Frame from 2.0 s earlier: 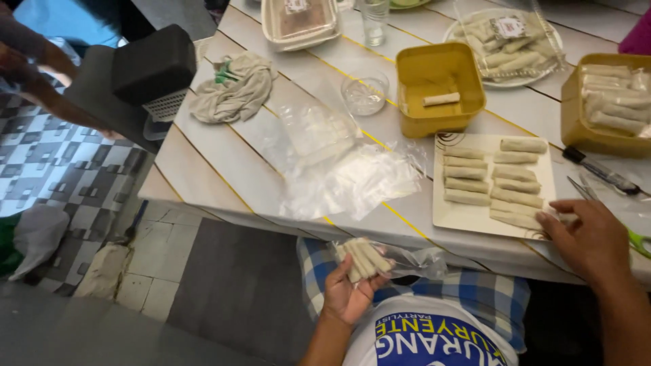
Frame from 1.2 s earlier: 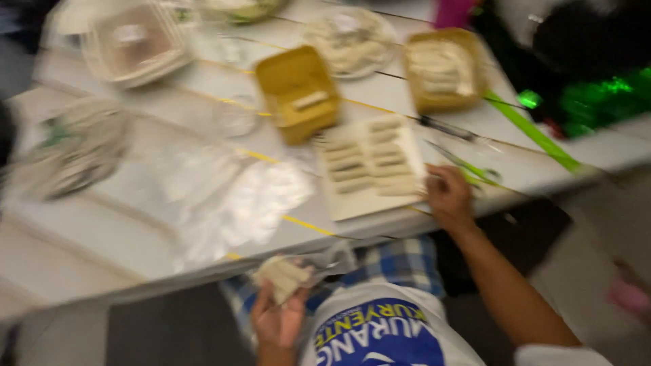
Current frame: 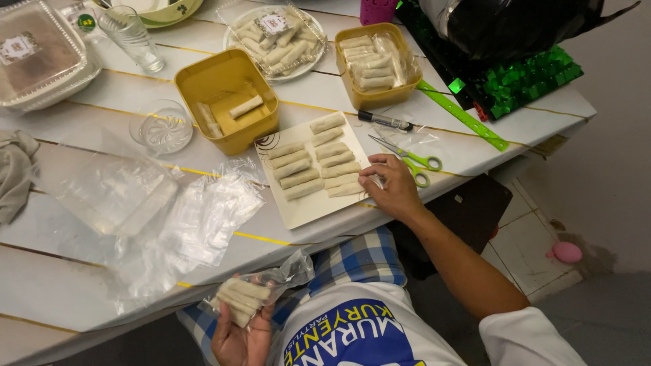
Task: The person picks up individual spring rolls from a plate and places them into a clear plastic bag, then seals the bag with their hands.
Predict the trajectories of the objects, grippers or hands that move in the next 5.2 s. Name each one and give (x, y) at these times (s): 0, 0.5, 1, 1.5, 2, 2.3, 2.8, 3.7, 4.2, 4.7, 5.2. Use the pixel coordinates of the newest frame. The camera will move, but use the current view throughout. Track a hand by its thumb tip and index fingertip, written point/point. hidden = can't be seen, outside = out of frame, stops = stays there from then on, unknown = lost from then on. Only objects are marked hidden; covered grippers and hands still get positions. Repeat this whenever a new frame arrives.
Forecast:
pale spring roll: (342, 180) (342, 180) (340, 183) (339, 187) (341, 194) (343, 204) (313, 255) (295, 280) (285, 274) stops
left hand: (223, 306)/(236, 277) (223, 305)/(236, 278) (222, 304)/(236, 279) (223, 304)/(237, 278) (221, 304)/(233, 277) (219, 299)/(233, 273) (226, 294)/(242, 270) (232, 291)/(249, 271) (235, 293)/(256, 271) stops
right hand: (362, 180)/(361, 177) (356, 187)/(360, 180) (349, 187)/(349, 180) (347, 202)/(353, 193) (344, 200)/(345, 191) (348, 212)/(347, 199) (326, 253)/(321, 247) (299, 278)/(294, 270) (299, 274)/(288, 266) (302, 281)/(286, 250) (307, 279)/(286, 242)

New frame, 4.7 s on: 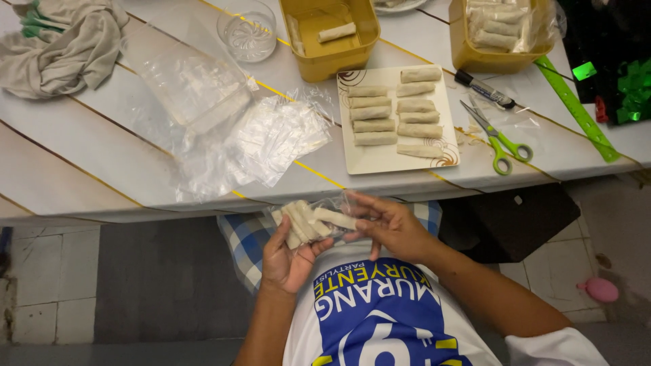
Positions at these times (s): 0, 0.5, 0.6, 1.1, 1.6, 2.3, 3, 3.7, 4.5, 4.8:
clear plastic bag of spring rolls: (310, 222) (311, 219) (311, 220) (315, 223) (317, 228) (314, 225) (310, 226) (302, 236) (300, 226) (299, 227)
pale spring roll: (335, 218) (338, 217) (335, 220) (342, 221) (344, 228) (333, 219) (336, 225) (329, 231) (327, 223) (327, 222)
left hand: (286, 217)/(307, 203) (288, 218)/(308, 203) (287, 219)/(308, 207) (287, 221)/(308, 207) (290, 222)/(311, 212) (288, 222)/(308, 207) (281, 222)/(299, 200) (272, 228)/(287, 206) (257, 223)/(273, 195) (257, 223)/(274, 195)
right hand: (358, 226)/(349, 192) (369, 226)/(357, 184) (370, 225)/(352, 188) (359, 220)/(365, 216) (365, 210)/(361, 224) (351, 233)/(343, 210) (346, 246)/(372, 241) (354, 243)/(345, 244) (354, 233)/(339, 226) (346, 239)/(342, 216)

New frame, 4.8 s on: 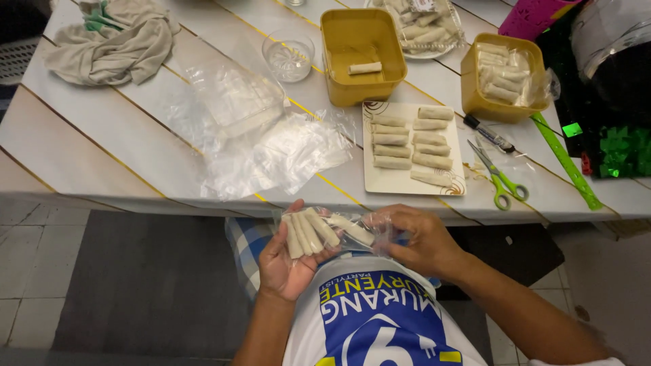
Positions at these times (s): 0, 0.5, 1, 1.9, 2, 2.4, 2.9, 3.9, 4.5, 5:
clear plastic bag of spring rolls: (325, 232) (329, 230) (329, 236) (328, 241) (330, 242) (329, 233) (331, 234) (336, 235) (339, 239) (340, 244)
left hand: (284, 225)/(301, 201) (294, 227)/(308, 206) (288, 228)/(319, 207) (279, 236)/(328, 222) (276, 236)/(328, 215) (279, 230)/(328, 211) (281, 231)/(332, 211) (288, 228)/(333, 209) (291, 230)/(333, 211) (290, 232)/(336, 215)
right hand: (372, 246)/(370, 225) (357, 235)/(367, 221) (356, 251)/(369, 238) (355, 258)/(366, 251) (357, 261)/(373, 254) (365, 242)/(358, 235) (363, 246)/(381, 239) (367, 248)/(381, 234) (364, 254)/(385, 245) (365, 263)/(386, 255)

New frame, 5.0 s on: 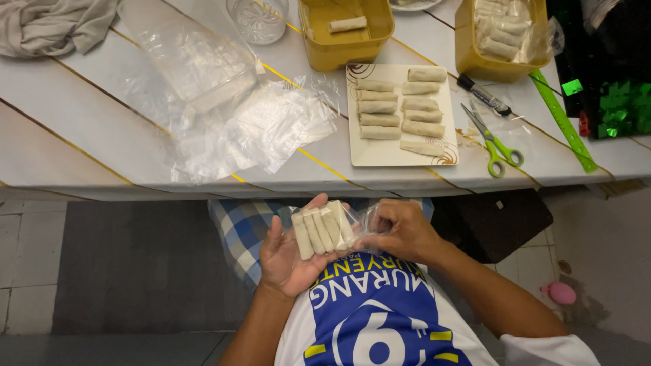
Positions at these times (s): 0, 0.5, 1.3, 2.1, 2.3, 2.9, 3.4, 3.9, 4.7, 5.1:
pale spring roll: (420, 87) (420, 87) (420, 87) (420, 87) (420, 87) (420, 87) (420, 87) (418, 90) (436, 102) (398, 160)
right hand: (356, 245)/(377, 235) (362, 232)/(372, 229) (374, 238)/(357, 235) (437, 181)/(435, 176) (460, 141)/(461, 135) (468, 96)/(468, 88) (436, 94)/(436, 82) (427, 92)/(428, 85) (447, 109)/(450, 106) (402, 168)/(407, 154)

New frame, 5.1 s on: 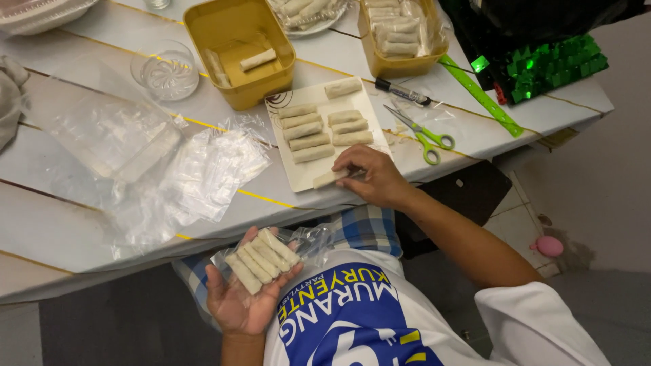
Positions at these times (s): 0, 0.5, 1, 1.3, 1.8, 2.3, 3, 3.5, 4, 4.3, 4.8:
clear plastic bag of spring rolls: (271, 257) (271, 257) (264, 254) (258, 254) (261, 253) (260, 258) (262, 257) (257, 255) (258, 256) (259, 257) (251, 257)
pale spring roll: (280, 247) (280, 247) (274, 245) (266, 244) (269, 243) (274, 247) (276, 246) (268, 240) (270, 245) (272, 246) (264, 243)
pale spring roll: (331, 177) (331, 176) (328, 181) (328, 183) (325, 238) (311, 235) (303, 244) (309, 227) (308, 244) (299, 238) (278, 230)
left hand: (207, 270)/(256, 230) (209, 269)/(257, 231) (205, 266)/(255, 229) (201, 264)/(246, 229) (203, 265)/(248, 229) (203, 269)/(249, 233) (209, 266)/(254, 231) (200, 268)/(244, 232) (199, 267)/(243, 232) (202, 266)/(246, 231) (195, 271)/(241, 233)
right hand: (335, 184)/(335, 170) (335, 186)/(328, 163) (329, 189)/(322, 170) (328, 191)/(327, 178) (328, 249)/(311, 231) (313, 245)/(293, 231) (313, 244)/(291, 225) (319, 234)/(309, 186) (315, 242)/(295, 205) (306, 240)/(288, 220) (280, 237)/(282, 221)

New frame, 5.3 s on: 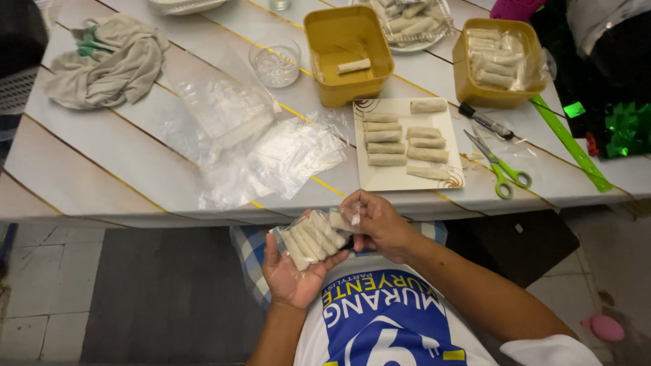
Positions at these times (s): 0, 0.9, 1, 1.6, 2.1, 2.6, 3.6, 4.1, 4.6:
pale spring roll: (328, 229) (329, 224) (331, 224) (321, 217) (317, 224) stops
pale spring roll: (345, 222) (355, 214) (360, 216) (347, 206) (338, 214) (340, 218) (332, 220) (333, 222) (339, 221)
left hand: (269, 236)/(310, 214) (266, 239)/(310, 217) (270, 238)/(315, 217) (270, 234)/(312, 215) (248, 245)/(301, 219) (250, 243)/(301, 224) (260, 243)/(311, 222) stops
right hand: (340, 213)/(343, 212) (352, 235)/(346, 208) (355, 237)/(349, 209) (348, 223)/(341, 199) (346, 225)/(328, 208) (357, 222)/(335, 204) (338, 231)/(337, 220) (348, 233)/(342, 215) (351, 221)/(346, 216)

